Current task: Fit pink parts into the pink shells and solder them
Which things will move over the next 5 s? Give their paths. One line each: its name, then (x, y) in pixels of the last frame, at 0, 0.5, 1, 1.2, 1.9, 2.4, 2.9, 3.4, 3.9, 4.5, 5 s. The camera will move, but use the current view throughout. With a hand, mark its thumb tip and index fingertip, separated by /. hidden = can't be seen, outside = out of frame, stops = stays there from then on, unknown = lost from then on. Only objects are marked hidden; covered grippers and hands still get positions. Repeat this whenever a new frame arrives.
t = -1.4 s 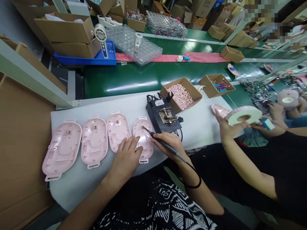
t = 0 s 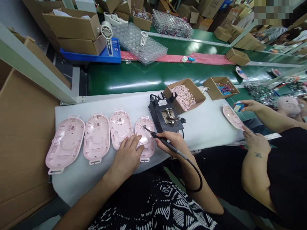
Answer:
soldering iron: (164, 141) (163, 140) (147, 129) (142, 131) (139, 132) (139, 131) (141, 129) (118, 131) (115, 133) (115, 132) (93, 134)
left hand: (138, 154)/(143, 148) (138, 155)/(143, 148) (132, 151)/(132, 137) (128, 153)/(130, 142) (128, 153)/(131, 142) (128, 153)/(131, 142) (128, 153)/(131, 142) (113, 160)/(110, 143) (111, 157)/(109, 143) (107, 157)/(109, 143) (104, 159)/(97, 143)
right hand: (157, 141)/(157, 137) (157, 141)/(157, 138) (141, 127)/(142, 127) (135, 129)/(135, 130) (132, 130)/(133, 132) (132, 130)/(133, 132) (133, 126)/(133, 127) (107, 130)/(111, 133) (106, 132)/(108, 134) (105, 132)/(110, 134) (81, 136)/(87, 135)

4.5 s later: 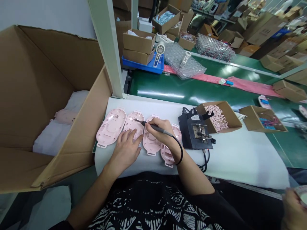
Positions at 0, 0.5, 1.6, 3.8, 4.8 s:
soldering iron: (153, 127) (141, 122) (136, 123) (213, 121) (200, 119)
pink oval shell: (171, 146) (171, 146) (171, 146) (171, 146) (176, 137)
pink oval shell: (133, 130) (133, 130) (133, 130) (133, 130) (155, 129)
pink oval shell: (111, 127) (111, 127) (111, 127) (114, 112) (154, 124)
left hand: (138, 146)/(142, 135) (136, 146)/(134, 132) (131, 147)/(125, 129) (126, 118)/(118, 109) (162, 130)/(152, 117)
right hand: (147, 124)/(148, 128) (133, 121)/(135, 122) (125, 121)/(128, 123) (216, 127)/(211, 121) (173, 153)/(167, 142)

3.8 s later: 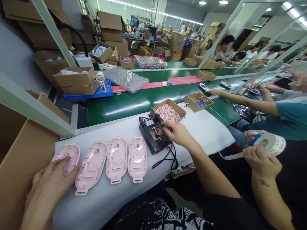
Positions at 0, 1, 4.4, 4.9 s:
soldering iron: (164, 124) (158, 127) stops
pink oval shell: (92, 167) (117, 156) hidden hidden
pink oval shell: (66, 161) (116, 151) hidden hidden
left hand: (80, 162)/(70, 155) (123, 155)/(112, 145) unknown
right hand: (163, 129)/(160, 126) (140, 172)/(131, 164) unknown

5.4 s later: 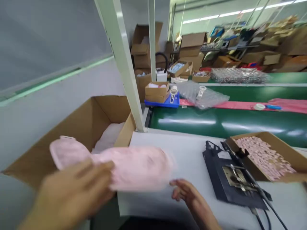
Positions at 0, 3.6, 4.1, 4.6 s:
pink oval shell: (137, 169) hidden (181, 166) (181, 166)
pink oval shell: (72, 157) hidden (158, 157) (158, 157)
right hand: (195, 197)/(178, 178) (252, 144)/(251, 141) (266, 151)/(263, 151) (188, 185)/(180, 175)

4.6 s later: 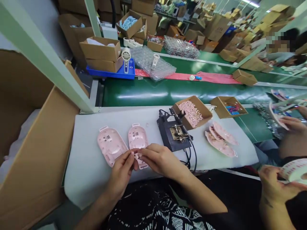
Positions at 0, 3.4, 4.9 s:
small pink parts: (138, 155) hidden (135, 132)
right hand: (143, 162)/(136, 155) (144, 142)/(140, 138) (140, 135)/(137, 134)

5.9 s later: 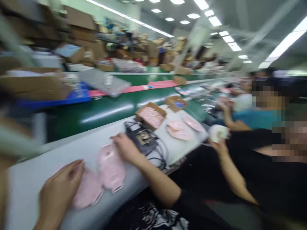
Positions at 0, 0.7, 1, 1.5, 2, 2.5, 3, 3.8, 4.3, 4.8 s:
small pink parts: hidden (52, 198) (56, 195) (57, 195) (65, 187) (65, 192) (65, 191) (65, 191) hidden hidden
left hand: (67, 175)/(68, 172) (47, 205)/(51, 196) (52, 203)/(56, 193) (53, 202)/(60, 198) (56, 202)/(63, 194) (56, 201)/(61, 196) (54, 202)/(61, 198) (54, 202)/(61, 198) (59, 200)/(65, 187) (62, 199)/(69, 188)
right hand: (115, 147)/(108, 143) (58, 195)/(55, 199) (58, 192)/(54, 196) (60, 189)/(57, 193) (63, 184)/(63, 184) (64, 192)/(70, 184) (65, 192)/(75, 187) (66, 184)/(74, 184) (65, 187)/(72, 185) (66, 180)/(59, 172)

